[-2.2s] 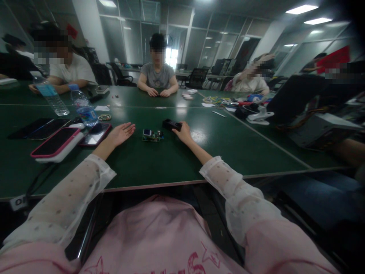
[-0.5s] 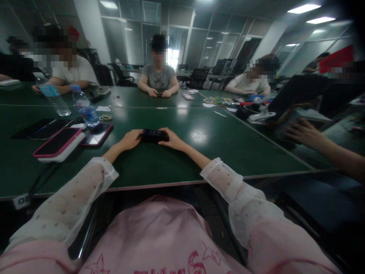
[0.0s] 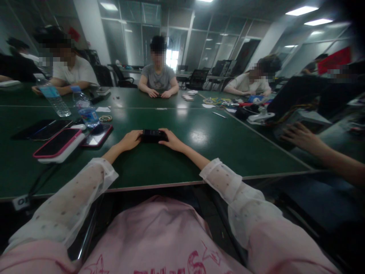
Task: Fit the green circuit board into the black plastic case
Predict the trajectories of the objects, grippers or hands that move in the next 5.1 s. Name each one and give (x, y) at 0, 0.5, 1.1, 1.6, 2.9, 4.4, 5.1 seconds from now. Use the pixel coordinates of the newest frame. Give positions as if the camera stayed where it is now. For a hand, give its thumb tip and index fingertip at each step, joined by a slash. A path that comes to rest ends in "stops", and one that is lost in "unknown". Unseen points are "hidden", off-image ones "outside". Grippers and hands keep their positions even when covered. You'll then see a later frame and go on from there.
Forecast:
black plastic case: (153, 135) (154, 136) (154, 135) (155, 135) (175, 126) (175, 126) (164, 123)
right hand: (160, 142)/(158, 130) (160, 142)/(160, 129) (160, 143)/(159, 130) (160, 142)/(160, 131) (175, 133)/(182, 124) (176, 132)/(181, 124) (167, 129)/(171, 120)

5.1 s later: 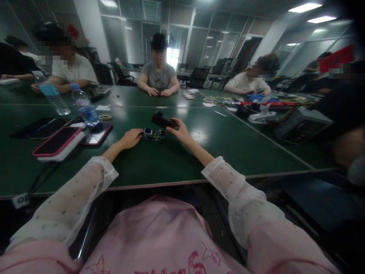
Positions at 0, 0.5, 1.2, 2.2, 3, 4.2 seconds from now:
black plastic case: (164, 122) (158, 129) (155, 134) (156, 134) (156, 133) (177, 125)
right hand: (167, 128)/(171, 119) (163, 135)/(164, 124) (161, 142)/(159, 128) (161, 141)/(160, 129) (161, 140)/(161, 129) (177, 131)/(183, 122)

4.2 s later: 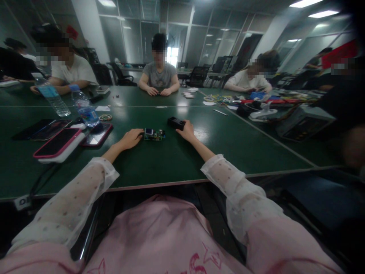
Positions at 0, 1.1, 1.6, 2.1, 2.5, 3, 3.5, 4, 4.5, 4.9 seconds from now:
black plastic case: (177, 124) (177, 124) (177, 123) (168, 123) (157, 129) (154, 134) stops
left hand: (141, 136)/(145, 132) (142, 136)/(145, 132) (142, 137)/(146, 134) (142, 137)/(145, 134) (143, 137)/(145, 134) (141, 137)/(145, 134) (141, 137)/(145, 133) (141, 137)/(145, 134) (142, 137)/(145, 133) (139, 129)/(143, 128)
right hand: (177, 130)/(183, 121) (178, 126)/(184, 121) (179, 127)/(185, 121) (171, 127)/(176, 121) (163, 134)/(165, 125) (160, 140)/(159, 129) stops

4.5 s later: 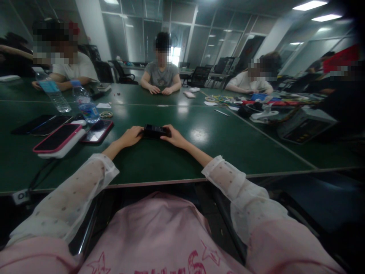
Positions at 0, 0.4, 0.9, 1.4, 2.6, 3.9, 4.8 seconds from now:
black plastic case: (157, 132) (156, 132) (153, 133) (161, 132) (159, 134) (148, 118) (146, 126)
left hand: (142, 135)/(146, 131) (140, 126)/(144, 125) (149, 139)/(149, 125) (157, 139)/(156, 126) (154, 141)/(155, 128) (147, 126)/(142, 115) (143, 132)/(141, 122)
right hand: (162, 138)/(163, 128) (162, 139)/(162, 128) (173, 129)/(175, 124) (174, 130)/(175, 127) (171, 124)/(169, 125) (174, 127)/(172, 126) (174, 130)/(174, 128)

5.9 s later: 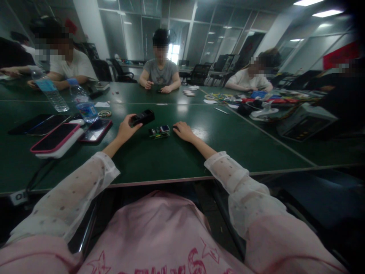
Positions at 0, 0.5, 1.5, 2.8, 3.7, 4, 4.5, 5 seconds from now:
black plastic case: (143, 119) (155, 125) (157, 126) (154, 131) (154, 130) (154, 130) (153, 129) (151, 122)
left hand: (141, 125)/(135, 115) (152, 131)/(149, 120) (155, 134)/(153, 121) (150, 137)/(151, 125) (151, 137)/(151, 126) (151, 137)/(151, 126) (151, 136)/(150, 124) (149, 130)/(146, 118)

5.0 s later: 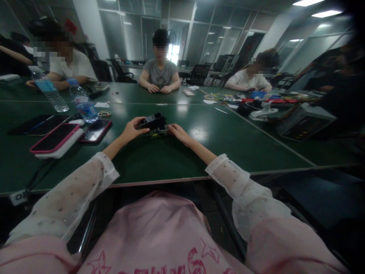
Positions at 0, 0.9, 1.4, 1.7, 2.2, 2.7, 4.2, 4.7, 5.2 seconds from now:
black plastic case: (151, 123) (142, 125) (142, 125) (142, 125) (142, 124) (151, 124) (155, 131) stops
left hand: (149, 130)/(146, 118) (141, 131)/(137, 121) (141, 131)/(136, 121) (141, 130)/(136, 121) (141, 130)/(137, 120) (147, 131)/(146, 119) (151, 138)/(152, 125) stops

